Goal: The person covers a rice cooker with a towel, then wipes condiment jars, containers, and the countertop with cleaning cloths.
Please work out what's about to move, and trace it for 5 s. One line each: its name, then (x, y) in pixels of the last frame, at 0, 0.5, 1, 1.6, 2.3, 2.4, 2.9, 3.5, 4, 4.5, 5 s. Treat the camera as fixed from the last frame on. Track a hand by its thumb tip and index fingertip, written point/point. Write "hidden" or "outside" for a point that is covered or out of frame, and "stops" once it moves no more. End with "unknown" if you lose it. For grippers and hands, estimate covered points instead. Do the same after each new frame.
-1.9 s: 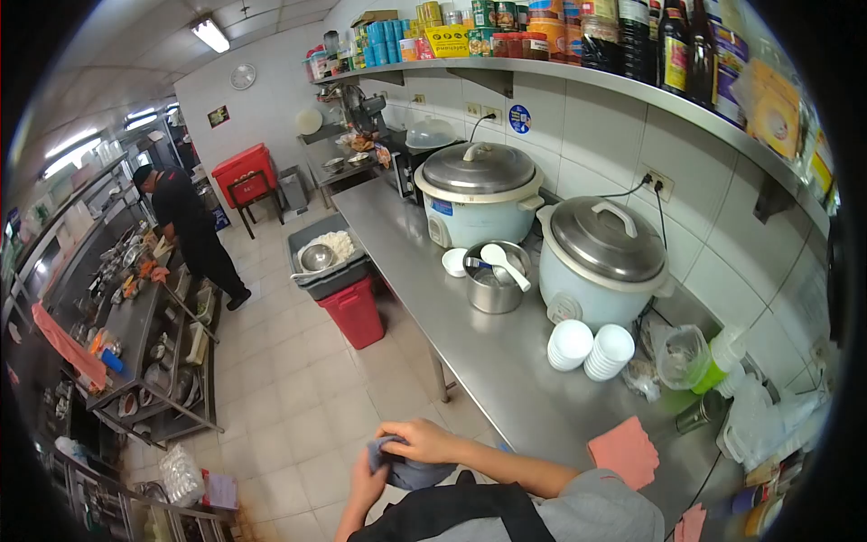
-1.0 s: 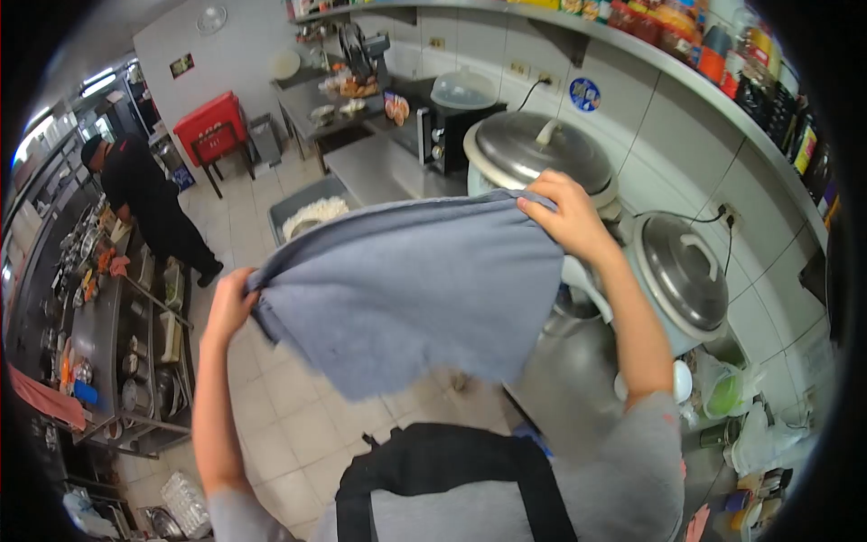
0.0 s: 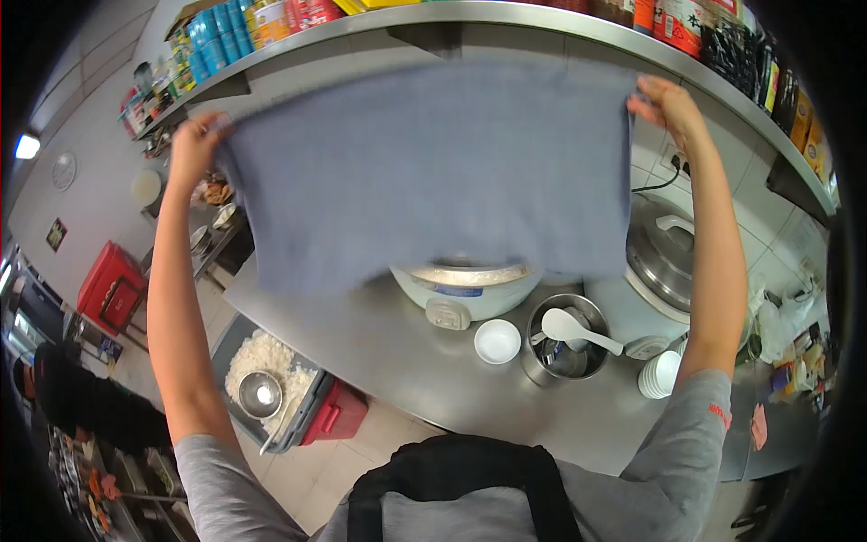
blue-gray towel: (433, 176) (454, 181) (471, 199) (473, 203) (479, 194) stops
left hand: (221, 128)/(218, 119) (305, 224)/(312, 211) (399, 186)/(392, 173) (438, 175)/(432, 161) (381, 263)/(399, 260) (383, 261)/(402, 260) (373, 271)/(391, 270) (356, 216)/(364, 213) (367, 218)/(375, 216) (373, 221)/(376, 221) (464, 343)/(465, 344)
right hand: (637, 82)/(631, 88) (631, 218)/(625, 215) (515, 179)/(529, 168) (484, 175)/(491, 162) (538, 274)/(532, 275) (534, 276)/(528, 273) (439, 349)/(447, 324) (471, 277)/(477, 254) (536, 268)/(543, 267) (546, 256)/(544, 260) (503, 407)/(509, 415)

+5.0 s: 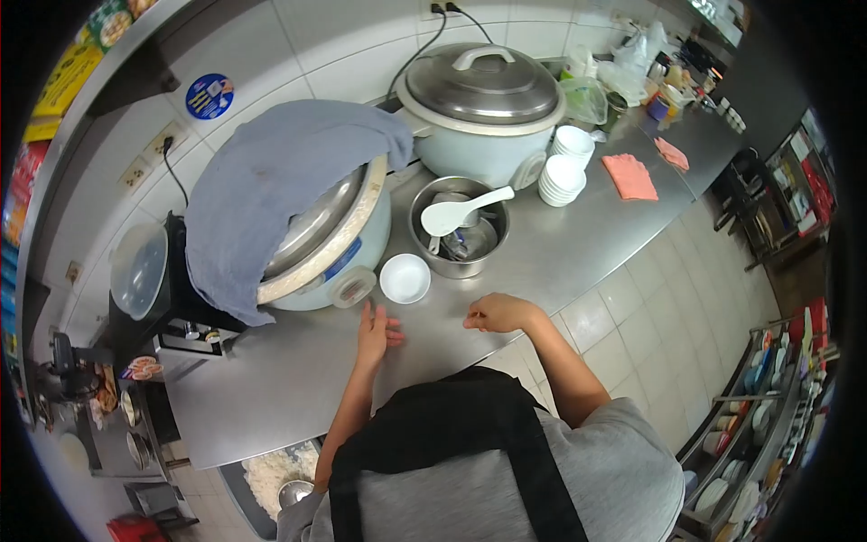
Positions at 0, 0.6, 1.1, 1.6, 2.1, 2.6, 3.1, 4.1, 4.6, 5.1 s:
small white bowl: (405, 278) (432, 304) (473, 304) (481, 327) (546, 305) (568, 171) stops
folded pink cloth: (629, 178) (629, 178) (629, 178) (629, 178) (629, 178) (629, 178) (624, 188) (653, 206) (654, 179) (659, 171)
left hand: (381, 308)/(382, 307) (410, 311)/(413, 315) (429, 304)/(431, 313) (488, 337)/(469, 326) (547, 340)/(532, 323) (573, 288)/(570, 291) (587, 276)/(588, 281) (647, 221)/(641, 201) (663, 189)/(651, 171) (681, 124)/(663, 110)
right hand: (466, 325)/(476, 324) (452, 299)/(449, 295) (496, 295)/(488, 285) (512, 324)/(505, 305) (573, 307)/(564, 307) (594, 177)/(590, 173) (607, 196)/(616, 177) (681, 218)/(679, 210) (719, 258)/(716, 259) (714, 251)/(710, 254)

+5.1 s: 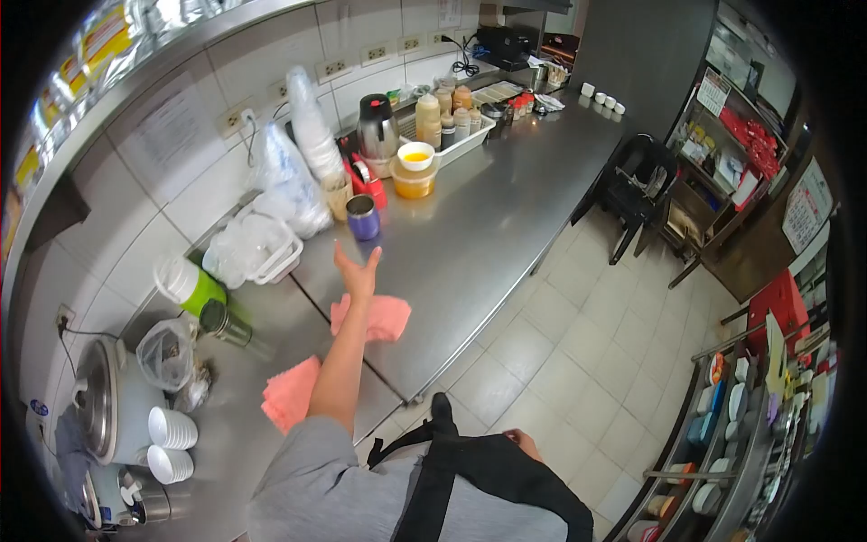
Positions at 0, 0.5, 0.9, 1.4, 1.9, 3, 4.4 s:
purple steel cup: (363, 218) (360, 211) (402, 205) (523, 147) (578, 101) (614, 158) (613, 190)
left hand: (378, 248)/(336, 241) (382, 208)/(343, 213) (426, 202)/(385, 200) (538, 165)/(485, 108) (585, 101)/(576, 70) (716, 223)/(651, 171) (678, 277)/(602, 285)
right hand: (504, 436)/(503, 434) (555, 382)/(556, 384) (570, 267)/(570, 274) (509, 217)/(522, 196) (507, 215)/(521, 193) (422, 331)/(394, 318) unknown

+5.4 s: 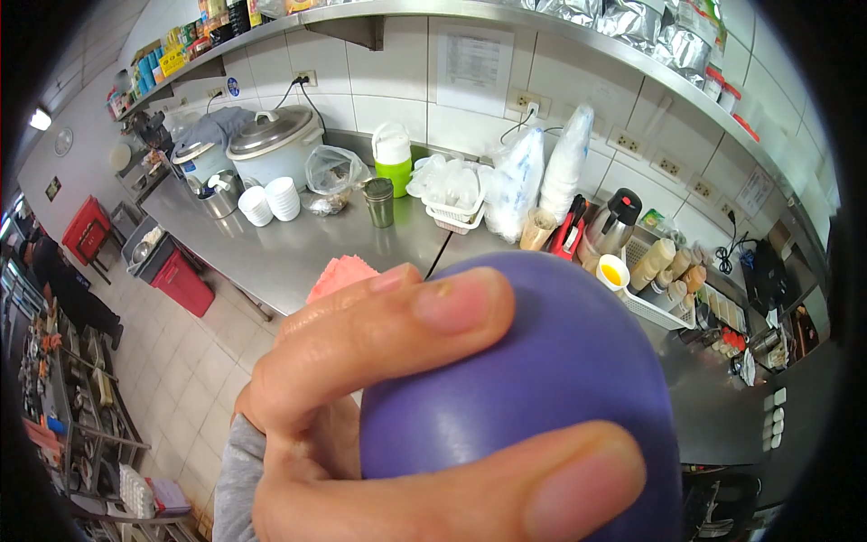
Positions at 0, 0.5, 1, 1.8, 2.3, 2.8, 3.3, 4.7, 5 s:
folded pink cloth: (341, 278) (341, 278) (341, 278) (341, 278) (341, 278) (341, 278) (355, 299) (621, 382) (621, 386)
crumpled pink cloth: hidden hidden hidden hidden (486, 348) (519, 378) (562, 368) (719, 395) (704, 401)
purple steel cup: (519, 406) (537, 403) (565, 393) (600, 330) (546, 208) (494, 246) (501, 245) stops
left hand: (284, 423)/(265, 312) (291, 461)/(273, 307) (610, 461)/(589, 301) (665, 441)/(674, 280) (572, 250)/(539, 182) (507, 256)/(482, 226) (376, 300)/(366, 287) (647, 392)/(640, 405) (676, 409)/(667, 421)
right hand: (450, 365)/(451, 343) (460, 363)/(459, 344) (461, 363)/(461, 345) (462, 363)/(462, 343) (484, 400)/(487, 379) (511, 418)/(518, 405) (540, 393)/(541, 371) (711, 400)/(717, 391) (726, 357)/(731, 348)

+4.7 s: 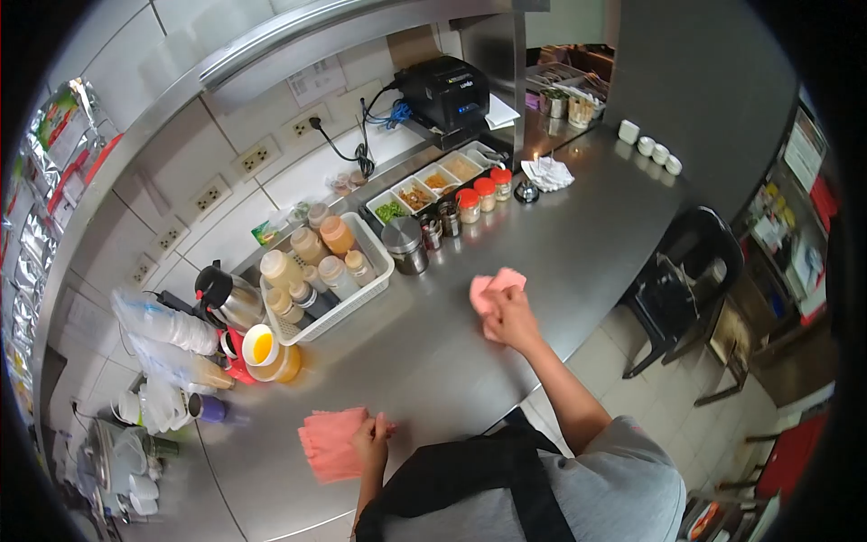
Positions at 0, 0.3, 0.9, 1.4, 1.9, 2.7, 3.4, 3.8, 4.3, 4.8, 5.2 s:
crumpled pink cloth: (496, 295) (500, 302) (500, 302) (497, 298) (464, 293) (452, 281) (455, 287) (461, 286) (469, 299) (473, 297) (484, 322)
red-lidded condiment jar: (485, 194) (485, 194) (487, 214) (453, 318) (447, 318) (433, 317) (432, 312) (420, 315) (437, 305) (444, 298) (456, 306)
left hand: (379, 414)/(389, 428) (436, 389)/(445, 403) (467, 355)/(470, 363) (477, 317)/(439, 305) (494, 314)/(457, 301) (441, 308)/(427, 301) (435, 302)/(410, 300) (411, 312)/(401, 303) (421, 302)/(405, 292) (452, 286)/(420, 279) (487, 306)/(435, 290)
right hand: (489, 315)/(488, 295) (487, 220)/(485, 202) (488, 219)/(485, 202) (492, 332)/(485, 302) (474, 306)/(462, 300) (461, 302)/(443, 276) (458, 290)/(442, 270) (466, 276)/(446, 270) (459, 300)/(446, 272) (460, 260)/(433, 280) (466, 293)/(448, 301)

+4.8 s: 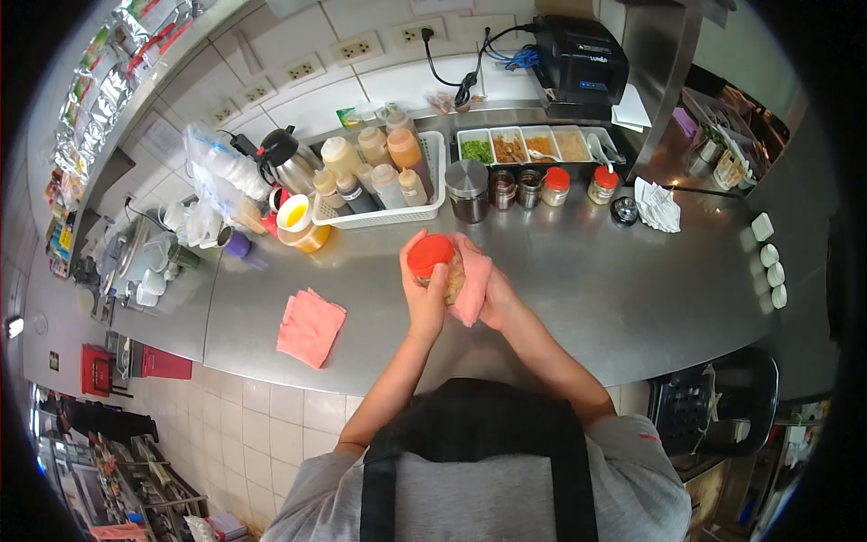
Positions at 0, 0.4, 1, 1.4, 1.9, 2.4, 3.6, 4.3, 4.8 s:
crumpled pink cloth: (470, 280) (478, 310) (573, 180) (555, 180) (502, 303) (481, 287) (494, 243) (404, 341) (417, 298)
red-lidded condiment jar: (435, 264) (454, 277) (394, 294) (390, 292) (390, 292) (390, 292) (390, 292) (390, 292) hidden
red-lidded condiment jar: (555, 186) (555, 186) (555, 186) (557, 191) (479, 296) (467, 295) (310, 329) (334, 336) (388, 291)
left hand: (440, 258)/(423, 233) (481, 297)/(441, 251) (419, 296)/(374, 275) (419, 290)/(368, 265) (504, 311)/(473, 276) (487, 307)/(462, 272) (343, 318)/(295, 308) (304, 350)/(321, 319) (373, 293)/(388, 272)
right hand: (473, 237)/(442, 240) (474, 271)/(458, 267) (561, 182)/(576, 169) (551, 190)/(560, 170) (498, 295)/(504, 282) (475, 278)/(474, 258) (484, 256)/(493, 232) (406, 331)/(377, 326) (409, 302)/(412, 256)

